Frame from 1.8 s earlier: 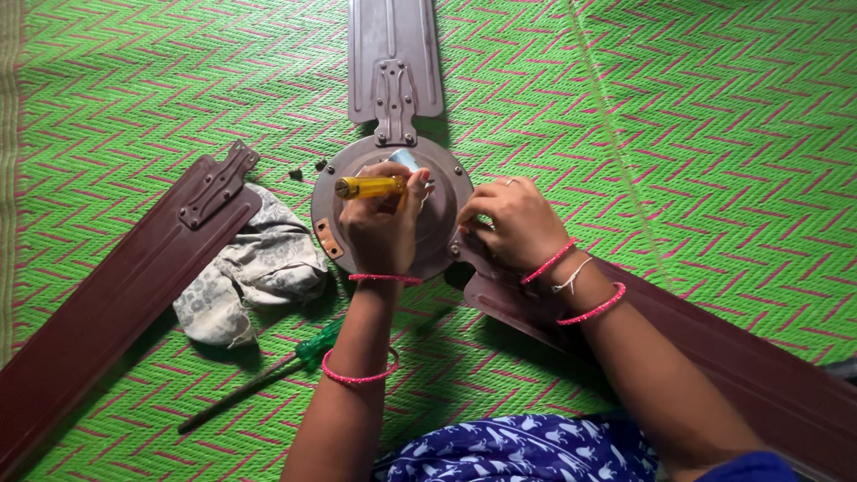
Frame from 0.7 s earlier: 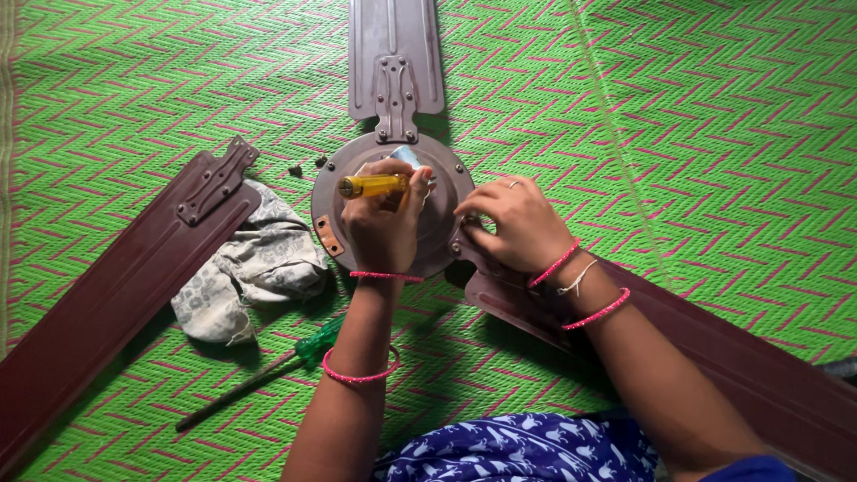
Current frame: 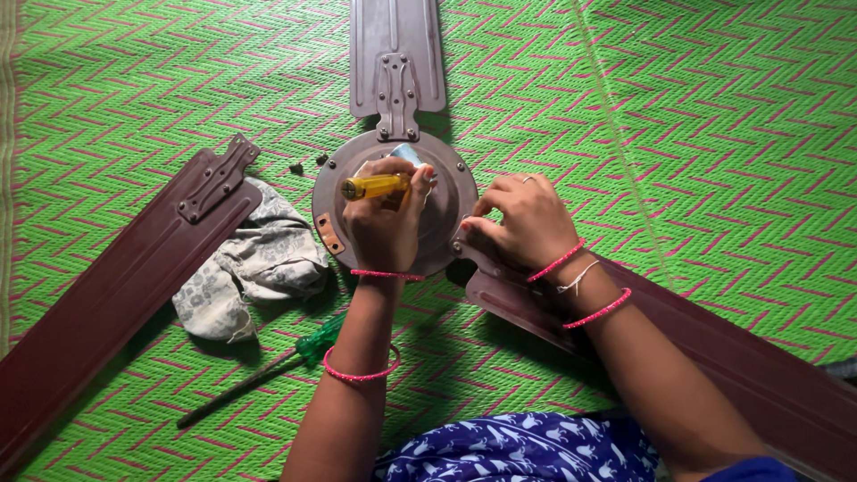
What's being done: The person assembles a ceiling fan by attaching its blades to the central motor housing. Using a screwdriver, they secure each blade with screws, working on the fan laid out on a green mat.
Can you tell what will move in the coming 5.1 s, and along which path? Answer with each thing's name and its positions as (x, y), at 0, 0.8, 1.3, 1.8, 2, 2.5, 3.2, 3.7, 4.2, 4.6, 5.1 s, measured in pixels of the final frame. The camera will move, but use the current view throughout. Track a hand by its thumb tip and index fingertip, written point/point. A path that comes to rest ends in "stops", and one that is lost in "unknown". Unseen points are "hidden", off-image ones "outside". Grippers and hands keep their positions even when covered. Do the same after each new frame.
yellow-handled screwdriver: (379, 186) (378, 189) (379, 190) (380, 192) (380, 195) (377, 196) (432, 213) (431, 202) (442, 199) (456, 206) (471, 204)
small dark screw: (464, 222) (465, 224) (467, 225) (466, 225) (474, 202) (515, 186) (534, 183) stops
left hand: (426, 168)/(412, 172) (426, 170)/(413, 176) (426, 170)/(413, 176) (426, 173)/(413, 175) (427, 174)/(411, 176) (424, 173)/(411, 176) (473, 228)/(451, 222) (469, 223)/(444, 226) (472, 221)/(447, 223) (475, 232)/(457, 232) (484, 228)/(462, 223)
right hand: (466, 227)/(484, 218) (474, 234)/(467, 224) (469, 236)/(473, 225) (474, 235)/(467, 226) (482, 212)/(479, 201) (515, 192)/(515, 184) (562, 168)/(559, 159) (557, 171)/(554, 164) stops

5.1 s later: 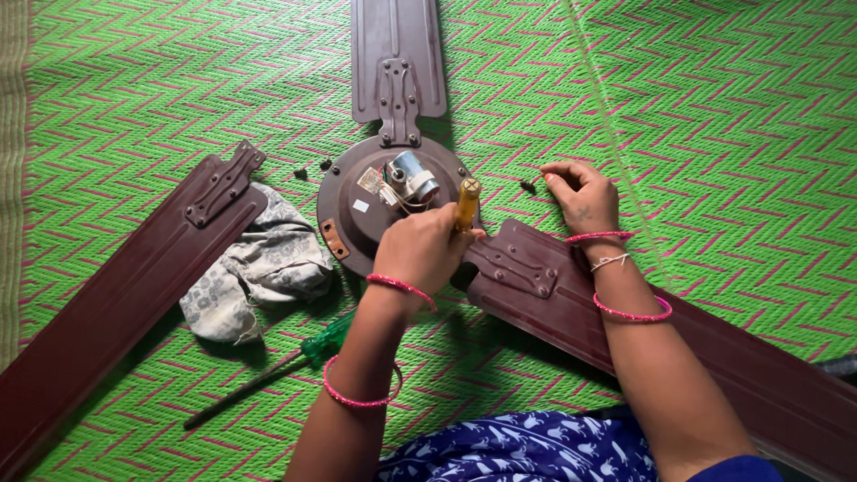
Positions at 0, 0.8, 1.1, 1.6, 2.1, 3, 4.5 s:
yellow-handled screwdriver: (466, 208) (460, 226) hidden hidden hidden hidden hidden
left hand: (480, 231)/(457, 226) (465, 239)/(458, 231) (475, 237)/(471, 229) (464, 252)/(470, 245) (476, 253)/(470, 240) (475, 251)/(471, 235) (467, 244)/(464, 240)
right hand: (549, 177)/(546, 170) (459, 158)/(461, 207) (477, 156)/(496, 212) (466, 159)/(505, 207) (507, 149)/(512, 210) (513, 156)/(522, 208) (489, 164)/(494, 213)

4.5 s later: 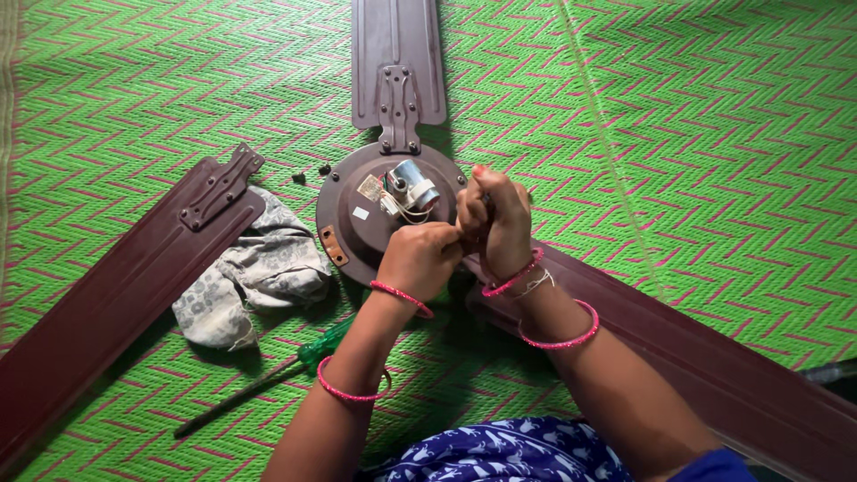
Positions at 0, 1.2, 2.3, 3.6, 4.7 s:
yellow-handled screwdriver: hidden hidden (482, 204) (483, 206) (475, 226)
right hand: (488, 167)/(492, 215) (481, 186)/(495, 225) (482, 172)/(479, 215) (475, 182)/(495, 217) (471, 209)/(430, 218)

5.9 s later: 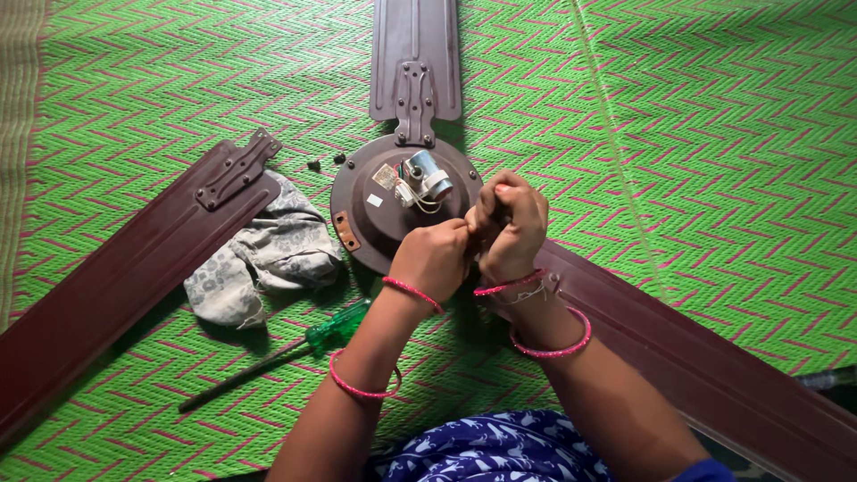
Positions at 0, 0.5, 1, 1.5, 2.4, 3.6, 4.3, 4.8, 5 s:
yellow-handled screwdriver: (487, 225) (488, 222) (488, 219) (488, 216) hidden (505, 212) (500, 215) stops
left hand: (471, 246)/(467, 243) (469, 243)/(460, 240) (479, 243)/(467, 234) (449, 233)/(461, 220) (474, 246)/(470, 246) (457, 230)/(467, 221) stops
right hand: (508, 185)/(495, 206) (474, 173)/(459, 214) (490, 169)/(502, 215) (528, 169)/(513, 212) (473, 169)/(485, 210) (558, 147)/(532, 177) (549, 157)/(531, 175) (542, 154)/(526, 176) (537, 160)/(521, 179)

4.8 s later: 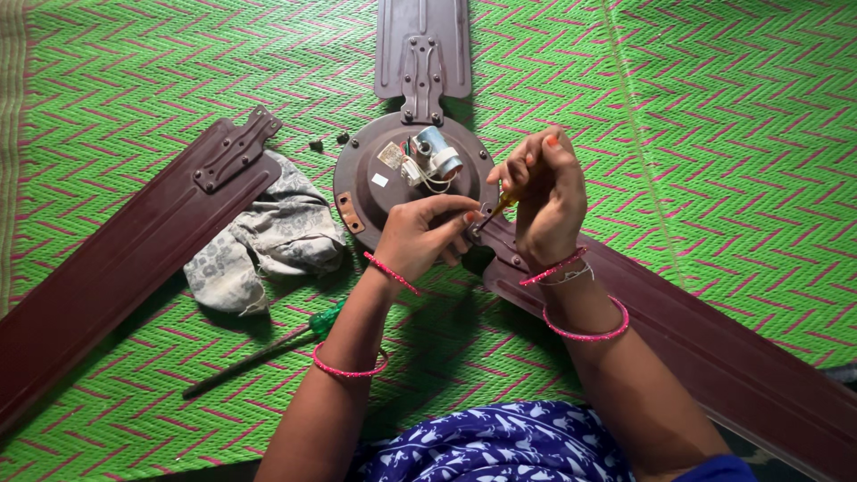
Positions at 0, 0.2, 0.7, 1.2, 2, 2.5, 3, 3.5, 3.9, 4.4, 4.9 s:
yellow-handled screwdriver: (506, 201) (506, 202) (495, 206) (496, 203) hidden hidden hidden hidden (526, 181) (514, 216) hidden
left hand: (466, 217)/(477, 206) (467, 217)/(476, 206) (473, 228)/(483, 213) (494, 228)/(489, 198) (479, 232)/(465, 224) (470, 238)/(482, 223) (466, 230)/(480, 218) (483, 231)/(479, 227) (492, 226)/(488, 217) (496, 227)/(496, 218) (488, 230)/(488, 218)
right hand: (557, 137)/(539, 160) (552, 143)/(534, 164) (519, 161)/(501, 170) (507, 170)/(488, 186) (482, 146)/(507, 201) (507, 148)/(514, 205) (530, 150)/(524, 204) (518, 146)/(525, 201) (538, 122)/(528, 189) (547, 130)/(546, 190) (505, 153)/(527, 204)

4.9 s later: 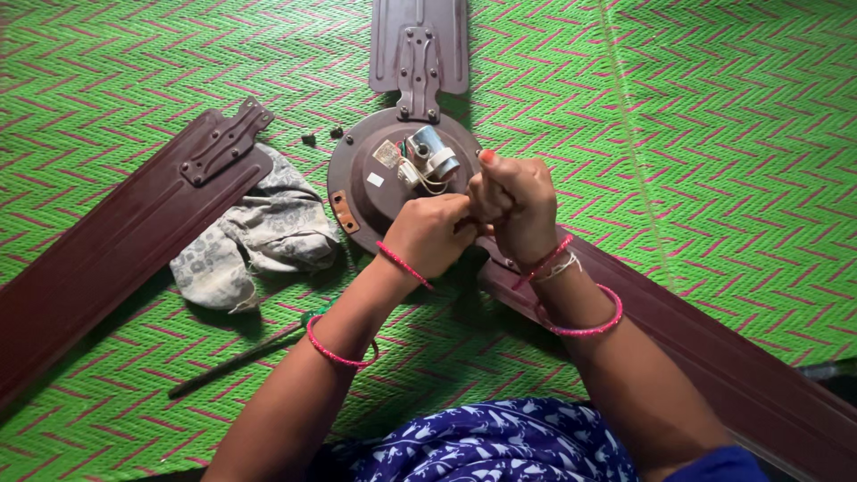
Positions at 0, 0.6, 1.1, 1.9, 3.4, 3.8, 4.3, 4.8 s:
yellow-handled screwdriver: hidden hidden hidden hidden (507, 216) (499, 209) (490, 199) (506, 191)
left hand: (481, 229)/(482, 217) (494, 226)/(479, 211) (493, 227)/(478, 214) (479, 232)/(486, 225) (489, 230)/(491, 220) (489, 230)/(485, 218) (484, 218)/(488, 207) (499, 217)/(490, 210)
right hand: (499, 153)/(521, 203) (491, 144)/(523, 190) (487, 137)/(491, 181) (495, 155)/(521, 204) (560, 137)/(545, 196) (495, 148)/(523, 197) (493, 137)/(487, 162) (507, 175)/(522, 135)

